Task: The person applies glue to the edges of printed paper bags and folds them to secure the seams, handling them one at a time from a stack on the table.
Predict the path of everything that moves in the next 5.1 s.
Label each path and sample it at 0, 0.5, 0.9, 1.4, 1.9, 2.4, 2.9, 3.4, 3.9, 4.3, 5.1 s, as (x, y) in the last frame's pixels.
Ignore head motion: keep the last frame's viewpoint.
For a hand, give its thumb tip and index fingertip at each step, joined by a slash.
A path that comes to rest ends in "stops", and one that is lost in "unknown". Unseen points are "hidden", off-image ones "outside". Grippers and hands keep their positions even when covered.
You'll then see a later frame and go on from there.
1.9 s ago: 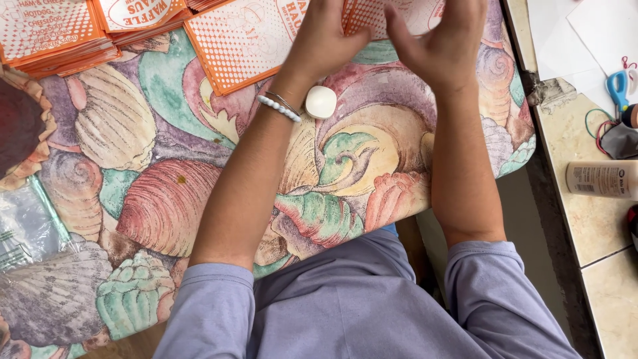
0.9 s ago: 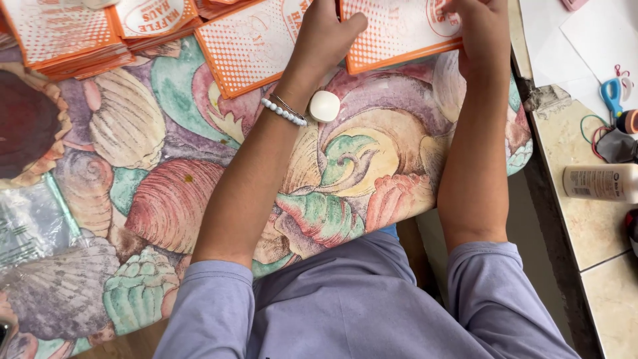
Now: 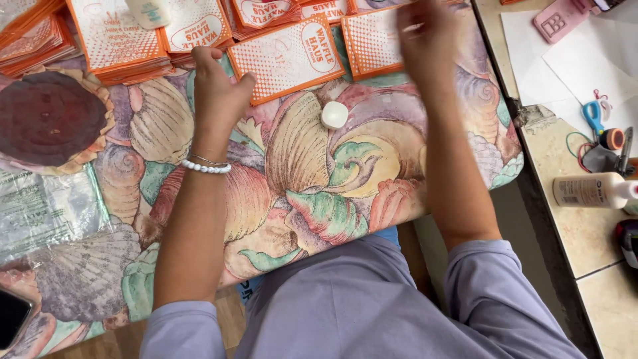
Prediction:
small white case: (334, 115) (334, 115) (334, 115) (328, 116) (371, 35) (373, 40) stops
Waffle Haus paper bag: (286, 60) (283, 68) (281, 69) (245, 63) (240, 81) (275, 126) (309, 168) (350, 203) (282, 187) (275, 224) (306, 199)
left hand: (250, 74)/(221, 60) (248, 69)/(222, 44) (244, 74)/(205, 45) (204, 61)/(198, 50) (215, 70)/(212, 58) (240, 135)/(232, 120) (293, 171)/(280, 147) (321, 207)/(313, 179) (311, 209)/(280, 181) (268, 206)/(249, 198) (269, 188)/(249, 173)
right hand: (400, 23)/(392, 3) (316, 37)/outside (328, 40)/outside (304, 137)/(322, 72) (354, 47)/(380, 7) (318, 122)/(328, 104) (330, 143)/(339, 115) (373, 186)/(387, 153) (322, 183)/(327, 168) (315, 188)/(326, 171) (308, 175)/(321, 170)

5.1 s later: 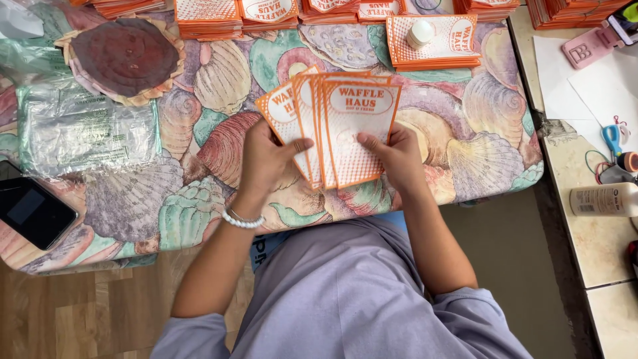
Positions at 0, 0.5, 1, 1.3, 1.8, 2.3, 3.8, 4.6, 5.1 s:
Waffle Haus paper bag: (359, 132) (363, 111) (362, 113) (404, 108) (407, 110) (453, 114) (490, 118) (454, 108) (477, 115)
Waffle Haus paper bag: (284, 125) (275, 122) stops
Waffle Haus paper bag: (306, 132) (318, 117) (315, 120) (332, 116) stops
Waffle Haus paper bag: (318, 132) (328, 113) (329, 115) (364, 110) (369, 112) (388, 105) (382, 126) (385, 113) (383, 109)
Waffle Haus paper bag: (326, 133) (334, 112) (334, 111) (372, 107) (381, 107) (422, 110) (475, 103) (441, 98) (446, 91)
left hand: (313, 141)/(295, 127) (276, 117)/(235, 47) (306, 154)/(311, 124) (324, 156)/(330, 124) (329, 167)/(348, 138) (365, 162)/(383, 129) (413, 145)/(418, 111) (392, 162)/(414, 128) (397, 162)/(420, 132)
right hand: (349, 135)/(360, 134) (368, 119)/(371, 121) (367, 123)/(372, 124) (407, 120)/(414, 117) (415, 117)/(420, 117) (452, 122)/(459, 119) (486, 118)/(493, 118) (454, 113)/(459, 109) (480, 122)/(489, 109)

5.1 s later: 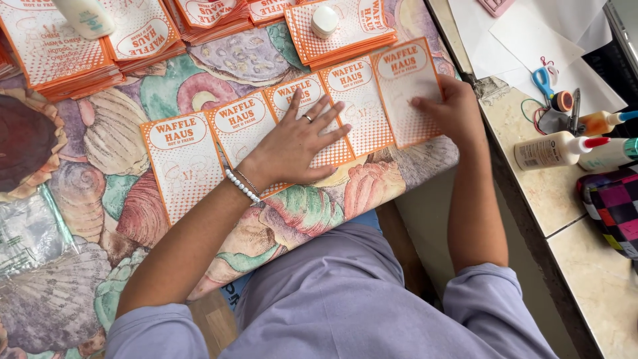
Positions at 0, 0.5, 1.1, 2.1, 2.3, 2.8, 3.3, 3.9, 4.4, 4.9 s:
Waffle Haus paper bag: (410, 93) (401, 121) (407, 123) (426, 122) (422, 117) stops
white glue bottle with red tip: (550, 151) (550, 151) (550, 151) (550, 151) (551, 148) (539, 165) (623, 170) (491, 163) (436, 164) (436, 169)
left hand: (337, 171)/(353, 132) (377, 155)/(380, 135) (385, 174)/(400, 151) (377, 180)/(388, 158) (376, 181)/(388, 156) (376, 180)/(386, 154) (374, 179)/(385, 155) (378, 184)/(387, 165) (376, 185)/(386, 171) (377, 189)/(386, 174)
right hand: (413, 103)/(418, 86) (410, 174)/(410, 160) (416, 160)/(425, 139) (535, 160)/(575, 181) (527, 146)/(574, 150) (522, 176)/(542, 171) outside (478, 161)/(493, 159) (422, 161)/(439, 161) (420, 163)/(438, 165)

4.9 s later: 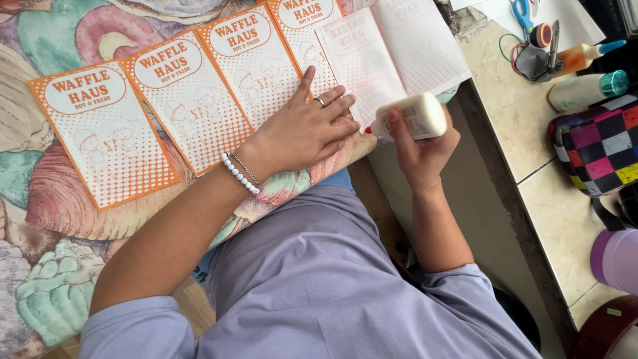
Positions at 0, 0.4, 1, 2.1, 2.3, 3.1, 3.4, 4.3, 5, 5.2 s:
Waffle Haus paper bag: (391, 55) (391, 55) (391, 55) (391, 55) (391, 55) (389, 62) (368, 73) (331, 72) (339, 80) (336, 78)
white glue bottle with red tip: (410, 119) (421, 118) (413, 119) (464, 98) (456, 103) (489, 117) (484, 127) (464, 120) (411, 131) (379, 143)
left hand: (346, 145)/(355, 128) (347, 147)/(354, 127) (347, 150)/(356, 126) (348, 154)/(354, 126) (348, 155)/(355, 126) (356, 96)/(368, 65) (346, 126)/(353, 93) (330, 125)/(330, 105) (329, 139)/(339, 112) (328, 145)/(338, 111)
right hand: (393, 112)/(412, 114) (404, 112)/(420, 118) (400, 111)/(418, 115) (454, 88)/(463, 94) (450, 92)/(461, 97) (493, 106)/(482, 114) (484, 116)/(478, 124) (465, 106)/(460, 113) (391, 125)/(401, 131) (360, 138)/(375, 142)

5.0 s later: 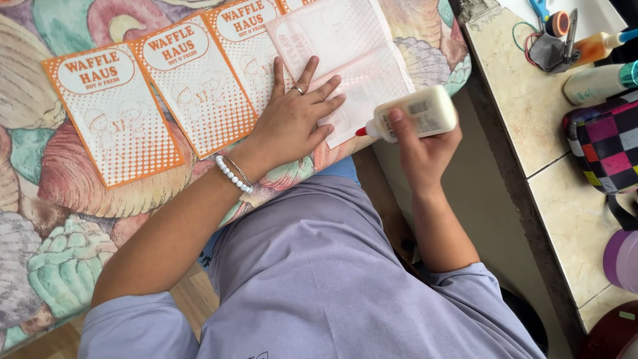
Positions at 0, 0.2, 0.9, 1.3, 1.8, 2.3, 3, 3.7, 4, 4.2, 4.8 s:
Waffle Haus paper bag: (343, 66) (340, 63) (340, 63) (340, 63) (340, 63) (340, 63) (340, 63) (343, 61) (344, 60) (342, 61) (374, 96)
white glue bottle with red tip: (414, 116) (381, 127) (376, 130) (373, 133) (394, 122) (412, 110) (451, 89) (513, 75) (559, 86) (566, 95) (559, 96)
left hand: (332, 126)/(343, 98) (331, 132)/(342, 98) (331, 139)/(341, 97) (332, 139)/(341, 97) (332, 137)/(342, 96) (331, 136)/(342, 98) (331, 137)/(342, 98) (337, 120)/(341, 72) (318, 59)/(295, 10) (314, 66)/(299, 7) (356, 150)/(366, 103)
right hand: (394, 110)/(405, 116) (362, 123)/(377, 128) (358, 125)/(376, 125) (356, 127)/(374, 130) (380, 115)/(396, 119) (399, 102)/(413, 106) (435, 81)/(448, 83) (528, 71)/(516, 63) (547, 99)/(565, 79) (550, 101)/(590, 102) (543, 94)/(598, 87)

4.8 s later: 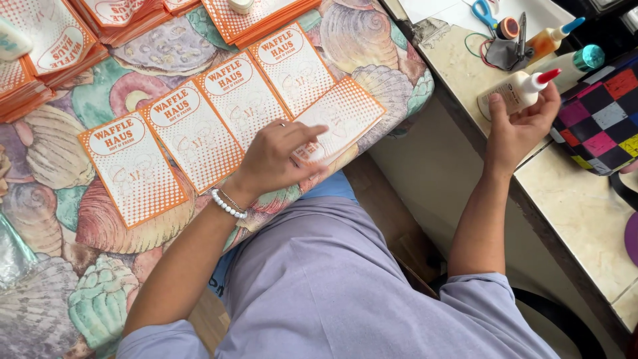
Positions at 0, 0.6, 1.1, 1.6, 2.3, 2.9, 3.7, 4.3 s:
Waffle Haus paper bag: (337, 122) (339, 124) (349, 144) (334, 162) (330, 172) (305, 176) (307, 183) (335, 173)
left hand: (327, 170)/(327, 128) (328, 125)/(322, 88) (330, 161)/(319, 149) (304, 147)/(300, 139) (285, 162)/(286, 162) (286, 170)/(287, 171) (261, 195)/(252, 176) (279, 182)/(275, 177)
right hand: (498, 95)/(544, 81) (472, 136)/(507, 123) (359, 123)/(405, 65) (357, 139)/(414, 83) (353, 150)/(383, 109) (301, 167)/(304, 166) (354, 171)/(370, 97) (388, 139)/(454, 79)

